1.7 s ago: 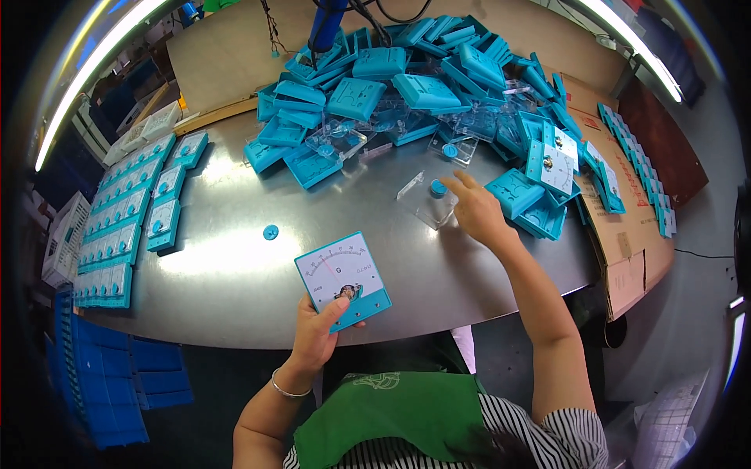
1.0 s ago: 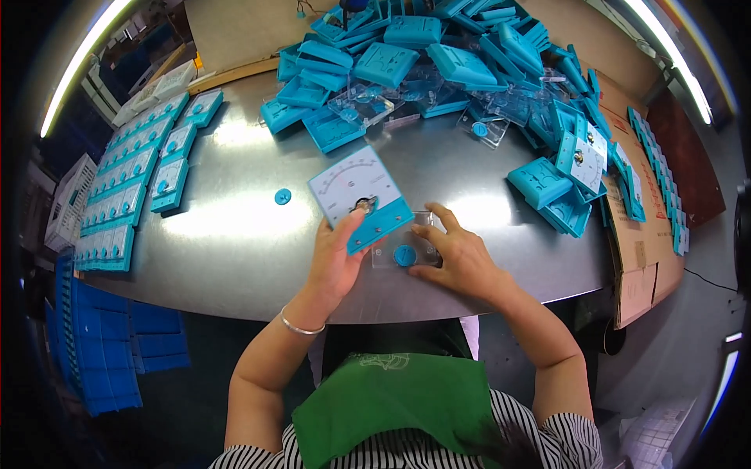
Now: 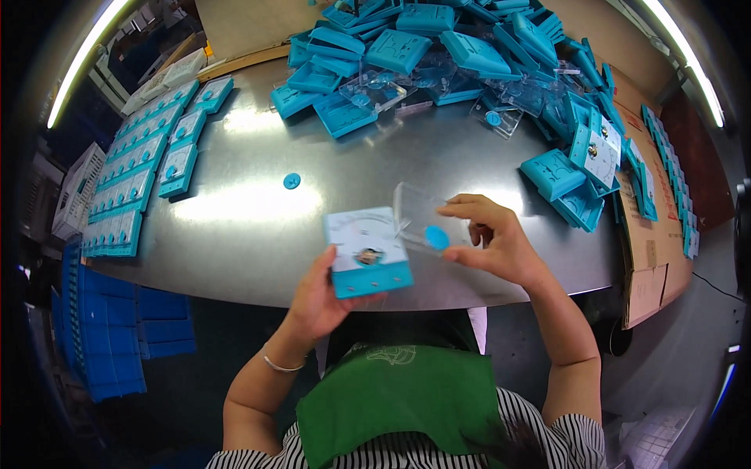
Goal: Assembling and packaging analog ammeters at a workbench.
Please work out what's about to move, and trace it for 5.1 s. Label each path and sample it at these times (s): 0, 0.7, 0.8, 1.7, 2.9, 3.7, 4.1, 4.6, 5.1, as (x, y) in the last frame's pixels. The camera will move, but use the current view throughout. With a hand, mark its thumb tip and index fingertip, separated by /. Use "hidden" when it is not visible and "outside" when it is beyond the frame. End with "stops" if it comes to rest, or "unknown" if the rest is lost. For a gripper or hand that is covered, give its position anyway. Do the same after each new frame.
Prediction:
teal ammeter panel with white dial: (367, 251) (405, 269) (404, 268) (418, 283) (324, 221) (367, 252) (343, 245) (344, 248) (357, 254)
clear cover with blue knob: (427, 219) (406, 247) (405, 246) (419, 272) (300, 221) (341, 244) (329, 249) (329, 252) (342, 259)
teal plastic back casing: (345, 114) (345, 114) (345, 114) (345, 114) (343, 119) (439, 204) (374, 248) (378, 261) (394, 273)
left hand: (330, 246)/(361, 241) (354, 255)/(400, 255) (353, 254)/(400, 255) (401, 300)/(419, 276) (313, 223)/(300, 178) (365, 272)/(353, 200) (370, 288)/(343, 206) (370, 296)/(341, 214) (383, 302)/(358, 220)
right hand: (446, 258)/(445, 212) (423, 279)/(414, 237) (422, 278)/(413, 236) (425, 309)/(416, 297) (357, 158)/(354, 143) (445, 237)/(453, 191) (393, 303)/(398, 229) (390, 313)/(399, 241) (396, 321)/(411, 252)

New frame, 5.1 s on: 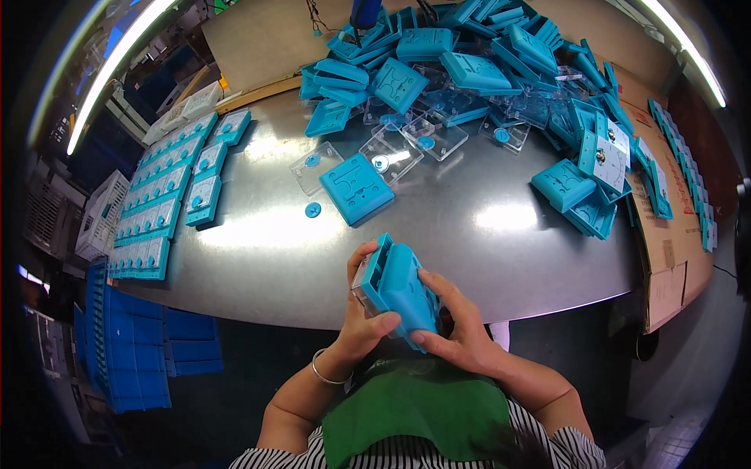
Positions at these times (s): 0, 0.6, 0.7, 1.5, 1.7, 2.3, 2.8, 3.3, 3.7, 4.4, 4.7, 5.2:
teal ammeter panel with white dial: (375, 277) (359, 283) (355, 285) (354, 286) (348, 283) (360, 290) (356, 288) (394, 256) hidden hidden hidden hidden
clear cover with blue knob: (361, 281) (347, 282) (343, 283) (344, 283) (339, 278) (349, 284) (346, 282) hidden hidden hidden hidden hidden
teal plastic back casing: (410, 293) (390, 289) (386, 291) (378, 290) (373, 287) (390, 299) (387, 293) (427, 255) stops
small screwdriver: hidden hidden hidden hidden hidden hidden hidden hidden (445, 264) (431, 271) stops
left hand: (400, 320)/(376, 245) (381, 310)/(379, 235) (376, 309)/(380, 237) (368, 309)/(380, 245) (361, 300)/(372, 243) (377, 307)/(388, 246) (377, 301)/(381, 241) (420, 263)/(403, 226) (419, 254)/(404, 223) stops
right hand: (414, 338)/(426, 273) (409, 320)/(421, 246) (404, 321)/(418, 245) (400, 328)/(398, 249) (391, 320)/(388, 255) (406, 326)/(403, 239) (410, 323)/(403, 237) (438, 283)/(447, 207) (473, 200)/(460, 174) (446, 254)/(437, 254) (459, 243)/(454, 242) (465, 244)/(458, 240)

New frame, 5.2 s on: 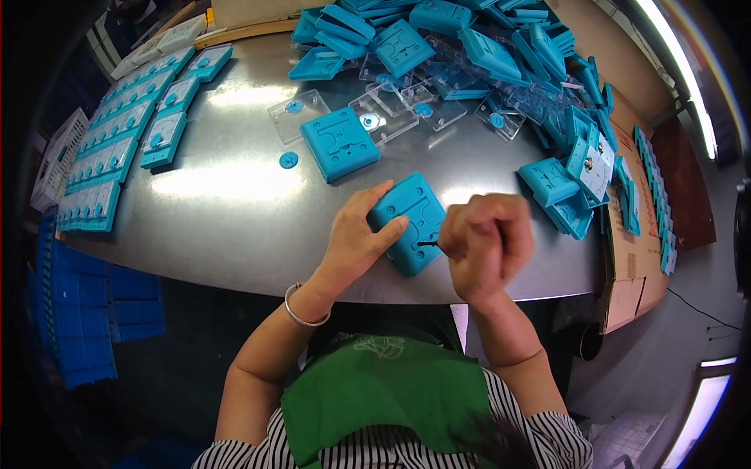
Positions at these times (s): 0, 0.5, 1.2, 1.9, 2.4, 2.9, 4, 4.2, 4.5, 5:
teal ammeter panel with white dial: hidden (359, 196) (170, 215) (156, 147) (154, 155) stops
clear cover with blue knob: hidden hidden (161, 201) (156, 168) (153, 148) stops
teal plastic back casing: (410, 223) (391, 214) (174, 218) (165, 151) (152, 174) stops
small screwdriver: (432, 243) (459, 299) (459, 299) hidden hidden hidden (444, 263) (446, 258) (460, 263) (476, 270)
teal ammeter panel with white dial: (591, 171) (591, 171) (591, 171) (591, 171) (596, 172) (553, 141) (425, 276) (417, 263) (358, 171) (343, 208)
clear cover with blue knob: (434, 107) (434, 107) (434, 107) (434, 107) (434, 107) (434, 107) (434, 107) (434, 107) (433, 110) (443, 185)
left hand: (402, 223)/(387, 185) (382, 232)/(355, 173) (175, 237)/(163, 197) (154, 163)/(157, 138) (258, 210)/(239, 183) (357, 258)/(354, 215) (415, 295)/(415, 278) (406, 288)/(404, 272) (352, 183)/(353, 172) (335, 227)/(338, 215)
right hand: (481, 220)/(476, 215) (432, 226)/(433, 192) (396, 247)/(387, 215) (402, 244)/(397, 212) (595, 198)/(600, 199) (567, 131)/(565, 120) (477, 183)/(470, 172) (491, 183)/(480, 166) (434, 151)/(437, 125) (467, 201)/(458, 214)

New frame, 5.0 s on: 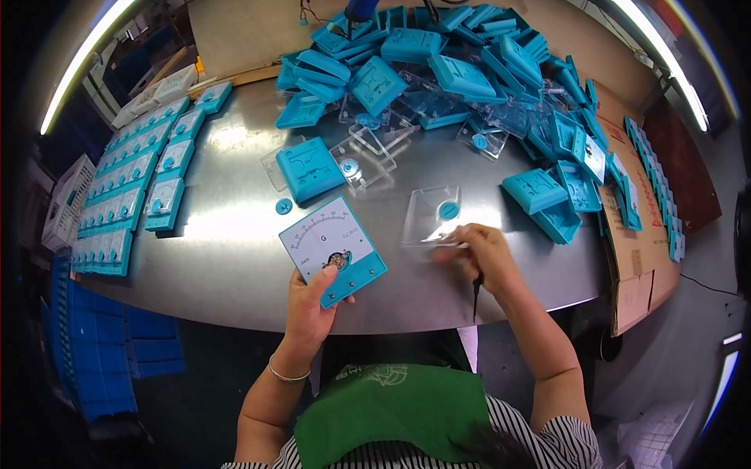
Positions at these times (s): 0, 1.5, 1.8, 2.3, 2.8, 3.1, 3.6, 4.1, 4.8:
teal ammeter panel with white dial: (333, 251) (351, 236) (349, 262) (397, 289) (392, 288) (389, 297) (399, 307) (400, 313) (433, 310)
clear cover with blue knob: (432, 216) (400, 279) (450, 237) (400, 267) (396, 265) (390, 269) (406, 275) (406, 280) (439, 282)
left hand: (332, 267)/(335, 255) (365, 246)/(365, 234) (349, 270)/(352, 253) (350, 275)/(388, 273) (347, 273)/(388, 274) (353, 274)/(394, 277) (366, 277)/(407, 281) (403, 308)/(404, 277) (419, 325)/(434, 294)
right hand: (458, 229)/(451, 242) (409, 301)/(408, 261) (458, 265)/(463, 225) (413, 299)/(408, 257) (410, 298)/(402, 257) (419, 297)/(412, 257) (429, 307)/(422, 263) (426, 319)/(418, 275) (447, 299)/(437, 279)

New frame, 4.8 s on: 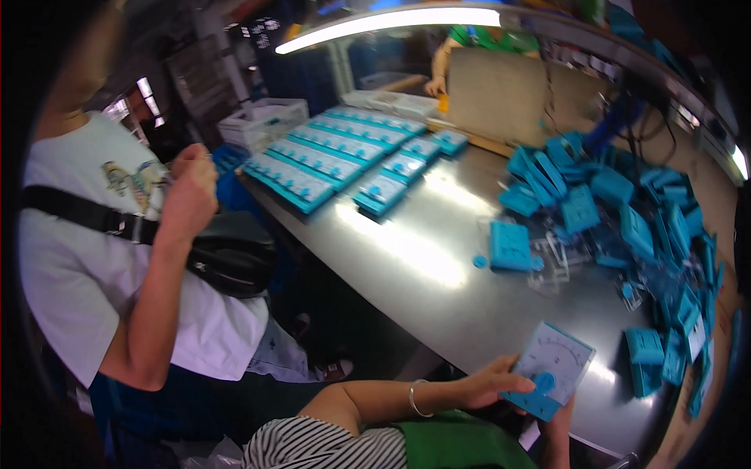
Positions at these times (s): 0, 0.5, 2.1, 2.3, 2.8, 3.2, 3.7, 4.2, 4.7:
teal ammeter panel with white dial: (548, 372) (521, 367) (468, 310) (461, 326) (439, 337) (443, 350) (448, 366) (446, 359) (453, 363)
clear cover with blue knob: (554, 362) (526, 359) (453, 300) (447, 322) (426, 333) (428, 345) (437, 359) (435, 356) (441, 361)
teal plastic back casing: (510, 245) (510, 245) (510, 245) (498, 236) (501, 234) (504, 320) stops
left hand: (528, 382)/(544, 370) (505, 374)/(522, 364) (460, 317)/(436, 273) (458, 334)/(448, 285) (438, 349)/(433, 291) (439, 363)/(437, 302) (438, 379)/(449, 321) (433, 378)/(453, 322) (439, 385)/(459, 326)
right hand: (545, 383)/(544, 367) (509, 391)/(510, 382) (483, 319)/(488, 308) (497, 253)/(516, 229) (509, 262)/(519, 222) (518, 350)/(520, 317) (528, 347)/(526, 328) stops

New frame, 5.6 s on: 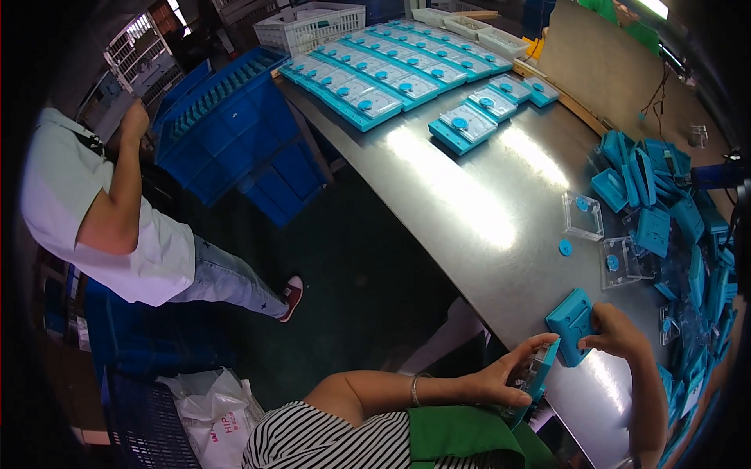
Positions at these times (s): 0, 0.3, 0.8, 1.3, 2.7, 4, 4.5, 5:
teal ammeter panel with white dial: (539, 378) (531, 381) (534, 379) (526, 371) (602, 334) (567, 348) (566, 348) (572, 353)
clear cover with blue knob: (524, 371) (522, 373) (523, 371) (514, 357) (599, 305) (559, 341) (556, 347) (560, 354)
teal plastic back casing: (571, 326) (570, 326) (569, 327) (571, 323) (622, 379) (582, 367) (567, 371) (567, 379)
left hand: (528, 404)/(552, 334) (524, 404)/(549, 336) (525, 393)/(547, 336) (518, 389)/(534, 322) (606, 319)/(615, 298) (553, 388)/(579, 312) (545, 400)/(578, 326) (550, 402)/(581, 328)
right hand: (580, 352)/(596, 328) (576, 356)/(594, 331) (571, 356)/(589, 332) (567, 351)/(585, 310) (649, 379)/(652, 371) (561, 413)/(605, 364) (538, 416)/(588, 369) (537, 420)/(586, 377)

